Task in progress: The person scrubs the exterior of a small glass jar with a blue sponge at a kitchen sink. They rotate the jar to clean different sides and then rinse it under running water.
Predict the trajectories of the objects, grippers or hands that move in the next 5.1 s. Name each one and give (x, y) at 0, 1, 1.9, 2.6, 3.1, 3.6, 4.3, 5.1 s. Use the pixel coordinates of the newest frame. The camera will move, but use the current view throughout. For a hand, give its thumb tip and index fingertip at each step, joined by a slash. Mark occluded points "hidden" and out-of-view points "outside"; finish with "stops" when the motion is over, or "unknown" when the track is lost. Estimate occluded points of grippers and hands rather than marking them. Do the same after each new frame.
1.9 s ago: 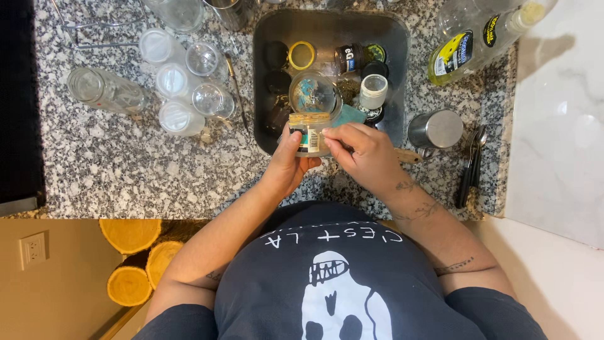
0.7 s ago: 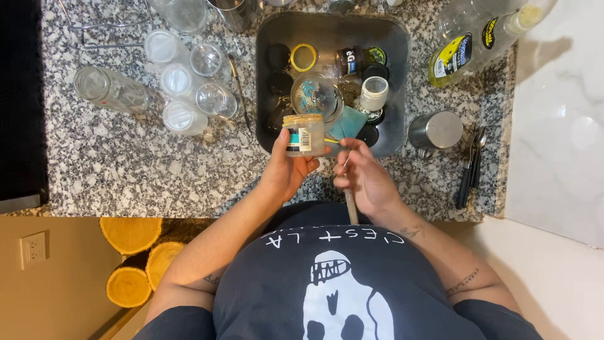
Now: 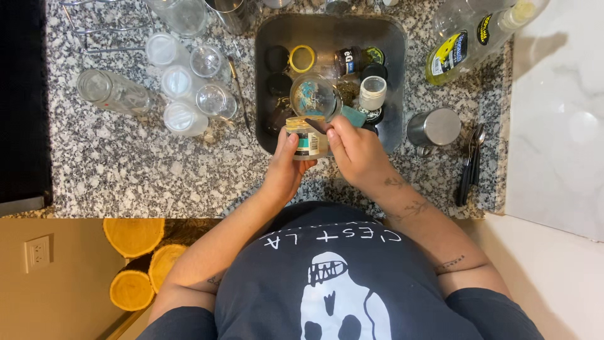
knife with wooden handle: (327, 131) (328, 129) (323, 129) (325, 125) (319, 128) (325, 116) (322, 124) (323, 126)
right hand: (329, 131)/(326, 135) (329, 130)/(332, 142) (325, 131)/(330, 142) (326, 124)/(331, 142) (318, 133)/(325, 141) (326, 116)/(331, 136) (323, 125)/(332, 135) (323, 127)/(332, 147)

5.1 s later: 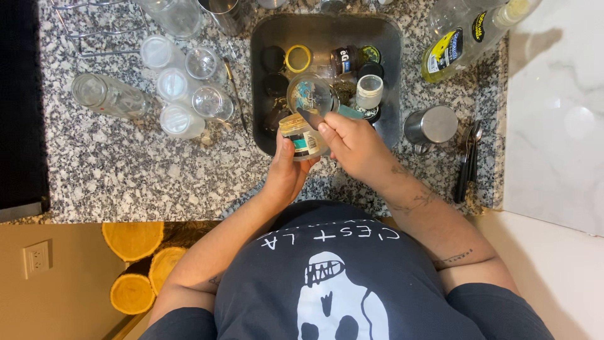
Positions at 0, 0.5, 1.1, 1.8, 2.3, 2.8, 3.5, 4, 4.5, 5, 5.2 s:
left hand: (282, 137)/(296, 114) (292, 138)/(296, 115) (285, 138)/(292, 117) (294, 136)/(287, 116) (296, 135)/(289, 114) (291, 135)/(288, 113) (279, 135)/(294, 114) stops

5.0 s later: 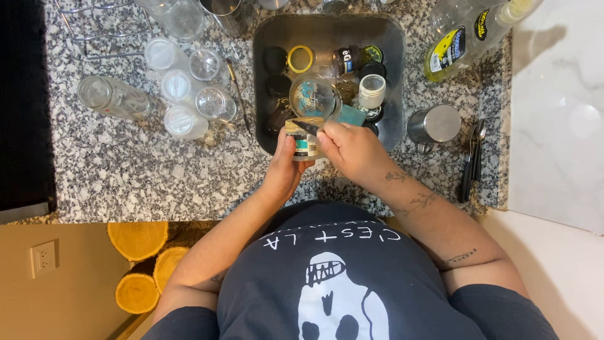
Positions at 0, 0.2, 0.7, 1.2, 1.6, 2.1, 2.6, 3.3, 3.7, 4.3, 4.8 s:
small glass jar with black and teal label: (305, 140) (304, 141) (303, 141) (305, 141) (306, 138) (308, 153) (293, 145) (289, 146) (290, 147) (289, 139) (285, 140)
knife with wooden handle: (316, 131) (317, 131) (317, 136) (318, 135) (335, 131) (335, 142) (312, 137) (301, 144) (303, 148) (309, 135) (306, 136)
left hand: (288, 138)/(301, 126) (284, 136)/(301, 124) (285, 138)/(298, 122) (288, 138)/(301, 125) (284, 141)/(295, 120) (304, 175)/(287, 124) (296, 165)/(288, 110) (282, 161)/(292, 119) (284, 164)/(292, 120) (290, 159)/(279, 108) (288, 158)/(269, 115)
right hand: (317, 137)/(335, 145) (319, 134)/(336, 145) (318, 139)/(336, 150) (319, 138)/(336, 149) (338, 135)/(337, 153) (320, 183)/(336, 148) (298, 177)/(324, 144) (289, 177)/(315, 146) (291, 177)/(317, 150) (292, 167)/(323, 143) (290, 164)/(320, 147)

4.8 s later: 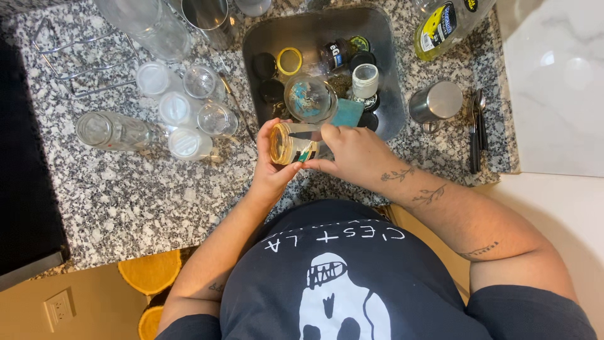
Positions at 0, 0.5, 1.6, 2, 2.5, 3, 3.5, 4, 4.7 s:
small glass jar with black and teal label: (294, 144) (293, 147) (298, 133) (298, 136) (292, 129) (295, 133) (307, 130) (313, 138) (314, 133)
knife with wooden handle: (316, 136) (319, 129) (323, 117) (318, 122) (320, 124) (320, 120) (328, 111) (329, 117) (329, 116)
left hand: (301, 161)/(274, 122) (305, 165)/(272, 128) (308, 149)/(279, 115) (308, 151)/(282, 115) (300, 142)/(272, 112) (292, 138)/(285, 109) (272, 121)/(298, 102) (281, 125)/(305, 116) (286, 120)/(312, 114)
right hand: (306, 166)/(332, 144) (308, 162)/(328, 135) (309, 143)/(334, 129) (312, 133)/(333, 133) (317, 128)/(332, 136) (323, 126)/(332, 132) (327, 130)/(344, 128) (328, 158)/(349, 124) (327, 149)/(347, 126)

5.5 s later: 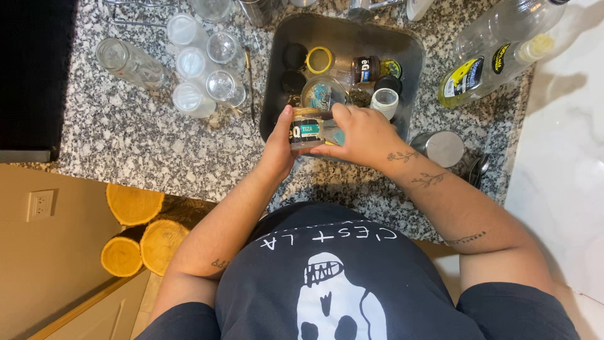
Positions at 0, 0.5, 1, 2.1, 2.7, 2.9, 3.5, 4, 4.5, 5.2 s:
small glass jar with black and teal label: (308, 130) (310, 129) (309, 131) (308, 133) (307, 131) (308, 130) (309, 131) (308, 132) (306, 132) (300, 118)
knife with wooden handle: (326, 115) (327, 128) (329, 117) (325, 125) (323, 133) (325, 137) (322, 126) (320, 130) (318, 135) (324, 122)
left hand: (292, 105)/(307, 106) (289, 105)/(314, 112) (294, 105)/(314, 117) (292, 108)/(308, 119) (292, 106)/(306, 120) (294, 104)/(307, 117) (293, 106)/(307, 121) (293, 106)/(307, 122) (292, 108)/(306, 122) (286, 109)/(287, 100)
right hand: (313, 152)/(341, 127) (316, 146)/(342, 138) (316, 152)/(346, 127) (318, 148)/(339, 129) (319, 149)/(342, 136) (320, 147)/(340, 132) (315, 148)/(333, 131) (315, 151)/(335, 134) (311, 151)/(330, 139) (311, 137)/(325, 127)

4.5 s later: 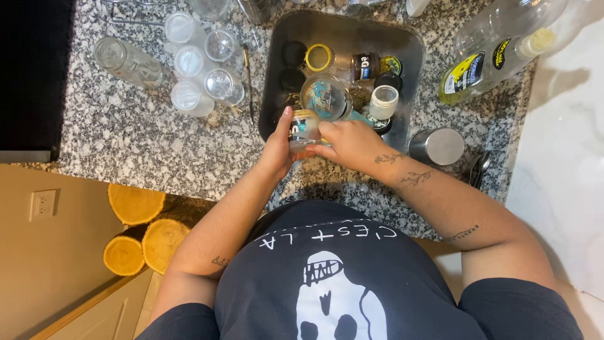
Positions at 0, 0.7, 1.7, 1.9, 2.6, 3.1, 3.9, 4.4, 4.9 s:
small glass jar with black and teal label: (305, 131) (298, 117) (299, 115) (297, 115) (292, 115) (302, 125) (302, 135) stops
knife with wooden handle: (316, 134) (322, 120) (323, 116) (318, 116) (310, 122) (314, 112) (309, 130) (310, 135) (314, 130)
left hand: (290, 107)/(304, 121) (284, 108)/(285, 99) (285, 114)/(279, 101) (283, 114)/(277, 101) (282, 116)/(272, 106) (281, 112)/(292, 101) (278, 109)/(304, 116) (283, 111)/(304, 122) (290, 109)/(303, 120)
right hand: (309, 150)/(328, 138) (309, 135)/(323, 126) (306, 132)/(328, 131) (300, 137)/(328, 132) (306, 132)/(318, 126) (298, 152)/(324, 127) (301, 154)/(322, 137) (302, 152)/(321, 141) (305, 152)/(327, 137)

